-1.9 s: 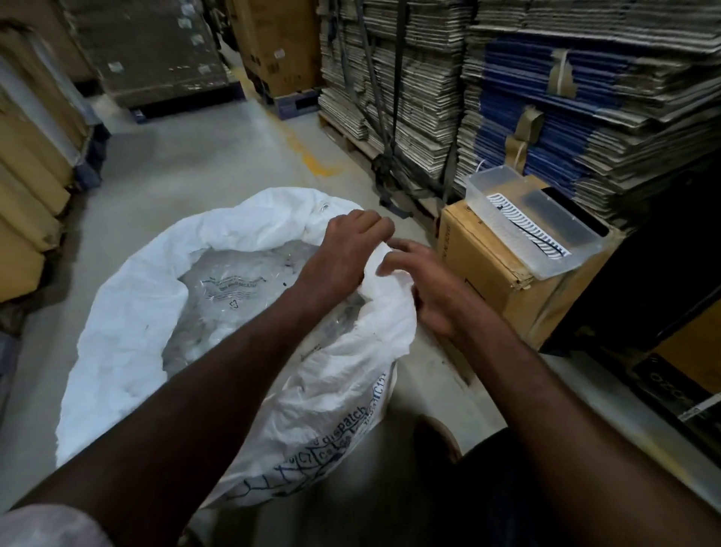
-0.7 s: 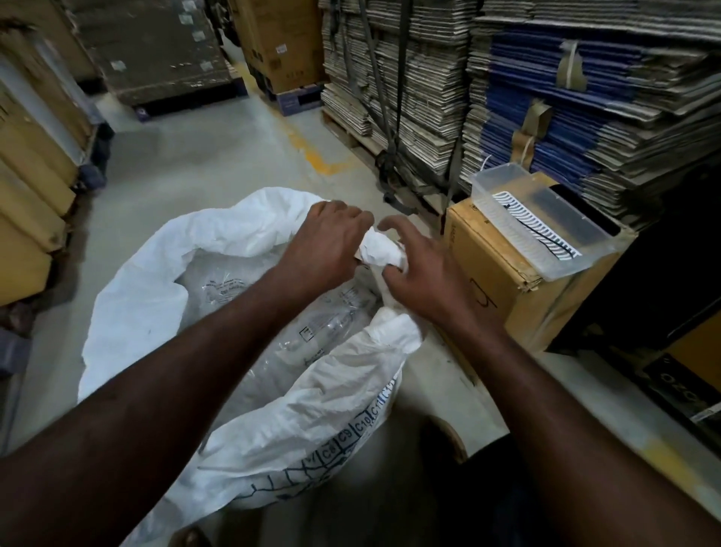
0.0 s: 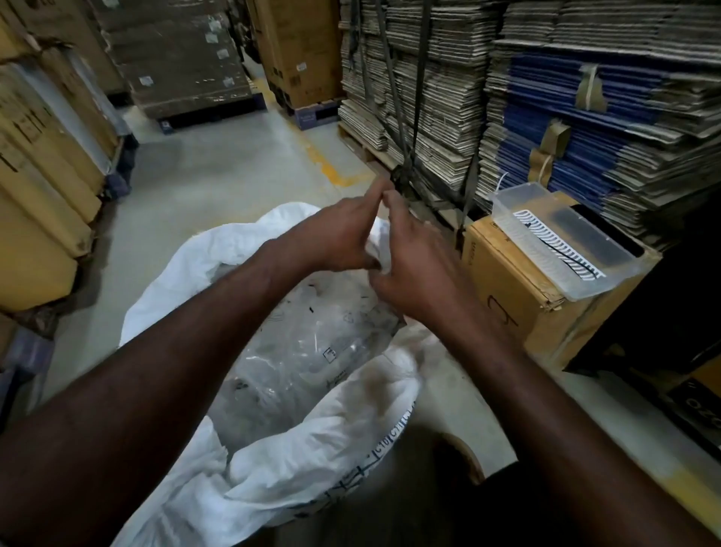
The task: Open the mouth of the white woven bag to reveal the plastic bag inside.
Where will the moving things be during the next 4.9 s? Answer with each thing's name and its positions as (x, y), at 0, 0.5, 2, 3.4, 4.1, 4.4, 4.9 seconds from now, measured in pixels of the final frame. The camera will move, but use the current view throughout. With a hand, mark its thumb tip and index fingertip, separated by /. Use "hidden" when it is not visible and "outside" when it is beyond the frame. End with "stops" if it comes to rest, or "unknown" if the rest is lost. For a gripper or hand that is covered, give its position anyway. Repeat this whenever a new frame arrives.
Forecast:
white woven sack: (282, 361) (277, 355) (287, 364) (295, 370) (279, 383) (283, 391) (264, 389)
left hand: (378, 267)/(388, 202) (312, 257)/(296, 205) (247, 261)/(216, 184) (204, 299)/(160, 256) (182, 302)/(140, 269) (177, 367)/(110, 335) (144, 333)/(151, 334)
right hand: (378, 269)/(388, 196) (371, 242)/(363, 245) (282, 233)/(273, 218) (248, 239)/(257, 255) (194, 285)/(186, 280) (203, 286)/(195, 290) (185, 339)/(131, 321)

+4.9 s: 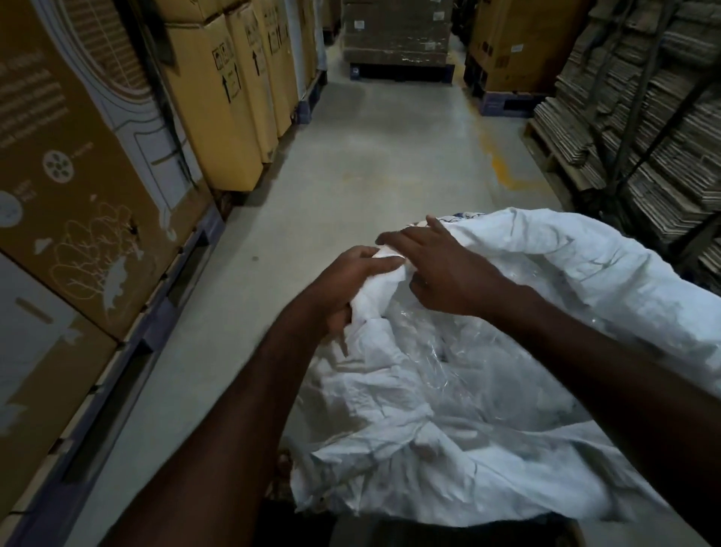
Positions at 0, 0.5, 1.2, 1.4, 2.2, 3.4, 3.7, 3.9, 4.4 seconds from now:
white woven sack: (490, 372) (490, 382) (536, 363) (538, 361) (551, 369) (536, 356) (526, 359) (523, 352) (513, 351)
left hand: (402, 263)/(391, 265) (391, 343)/(337, 327) (376, 278)/(358, 288) (390, 307)/(367, 323) (384, 409)/(430, 330) (404, 420)/(414, 394) (392, 388)/(401, 365) (419, 438)/(453, 361) (432, 392)/(443, 369)
right hand: (423, 284)/(385, 246) (400, 275)/(378, 263) (392, 371)/(386, 306) (400, 358)/(395, 301) (441, 400)/(425, 344) (439, 510)/(422, 419) (518, 434)/(502, 394) (512, 425)/(495, 392) (506, 463)/(497, 375)

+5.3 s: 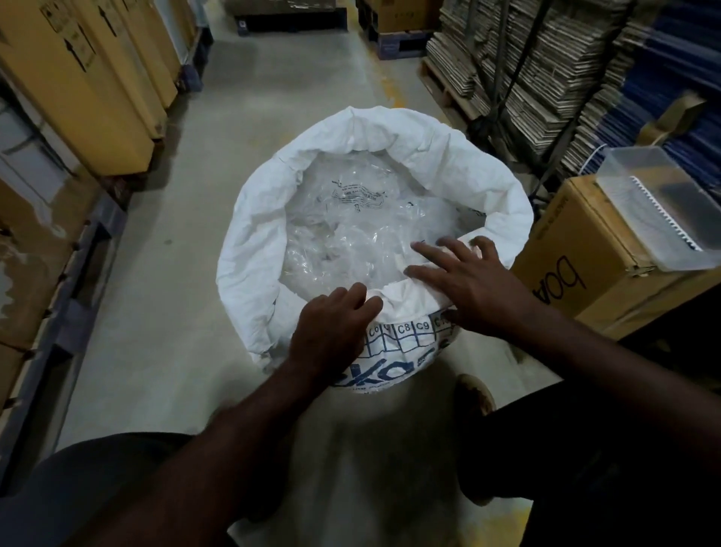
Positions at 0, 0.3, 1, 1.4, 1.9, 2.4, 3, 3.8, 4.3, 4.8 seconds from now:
white woven sack: (370, 246) (362, 241) (365, 243) (358, 243) (364, 247) (370, 261) (360, 259) (363, 278) (356, 275) (364, 270)
left hand: (355, 316)/(364, 307) (425, 326)/(410, 266) (458, 325)/(436, 296) (439, 317)/(439, 296) (486, 333)/(454, 320) (498, 207)/(487, 217) (485, 198)/(494, 159) (460, 177)/(455, 155) (388, 195)/(414, 163) (407, 160)/(401, 137)
right hand: (447, 314)/(416, 269) (433, 287)/(428, 278) (463, 292)/(452, 273) (467, 271)/(493, 241) (513, 251)/(512, 242) (527, 229)/(510, 235) (505, 229)/(497, 218) (462, 188)/(464, 164) (466, 201)/(449, 189) (419, 186)/(401, 160)

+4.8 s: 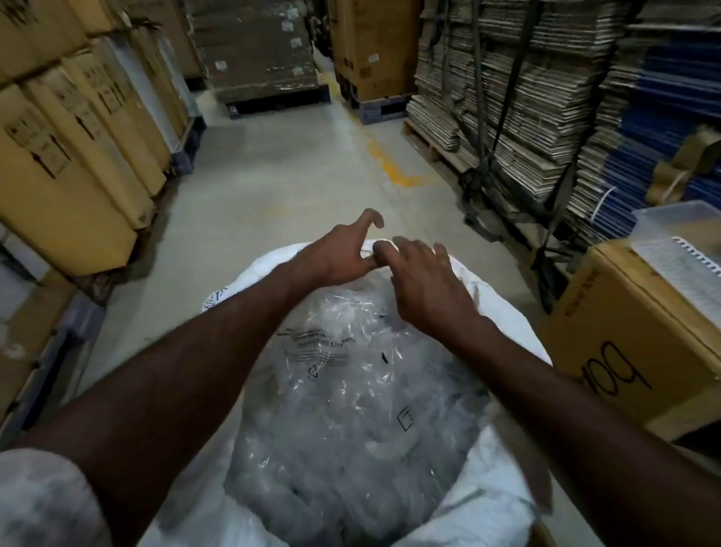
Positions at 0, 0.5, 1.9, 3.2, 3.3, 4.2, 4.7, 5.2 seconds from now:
white woven sack: (349, 406) (351, 404) (360, 401) (356, 419) (359, 421) (356, 414) (341, 430) (364, 425)
left hand: (389, 254)/(380, 226) (292, 284)/(310, 246) (217, 355)/(216, 290) (220, 386)/(161, 342) (208, 393)/(173, 364) (113, 343)/(109, 341) (136, 439)/(142, 449) (163, 514)/(216, 432)
right hand: (409, 285)/(382, 255) (397, 251)/(387, 263) (295, 257)/(298, 260) (209, 307)/(233, 311) (221, 301)/(237, 307) (197, 434)/(185, 394) outside/(128, 492) (256, 504)/(216, 464)

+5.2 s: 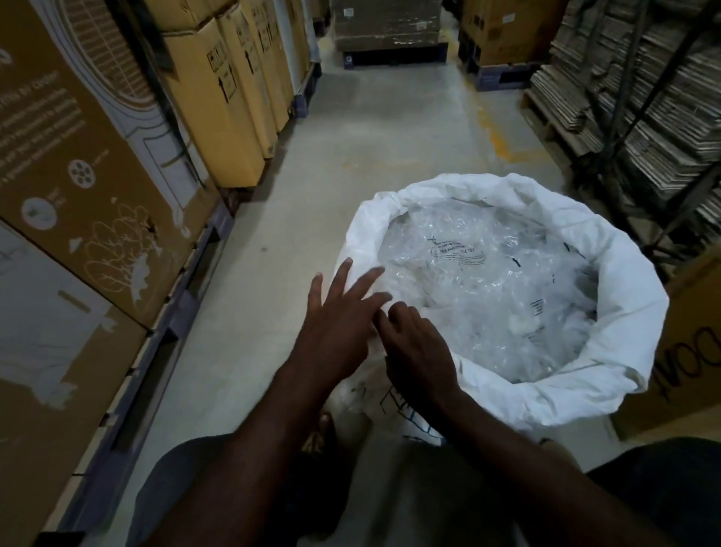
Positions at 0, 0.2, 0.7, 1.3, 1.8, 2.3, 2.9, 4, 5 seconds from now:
white woven sack: (496, 307) (494, 309) (487, 309) (482, 311) (482, 311) (482, 311) (476, 312) (453, 307) (454, 313)
left hand: (352, 326)/(389, 288) (370, 344)/(386, 310) (354, 330)/(366, 302) (379, 390)/(388, 365) (380, 402)/(398, 350) (400, 392)/(417, 367) (525, 407)/(534, 387) (611, 284)/(601, 285) (479, 201)/(499, 172)
right hand: (404, 341)/(382, 310) (408, 356)/(390, 324) (407, 383)/(408, 332) (412, 408)/(378, 379) (465, 405)/(449, 389) (543, 414)/(501, 344) (567, 414)/(554, 381) (624, 310)/(650, 306) (541, 218)/(523, 188)

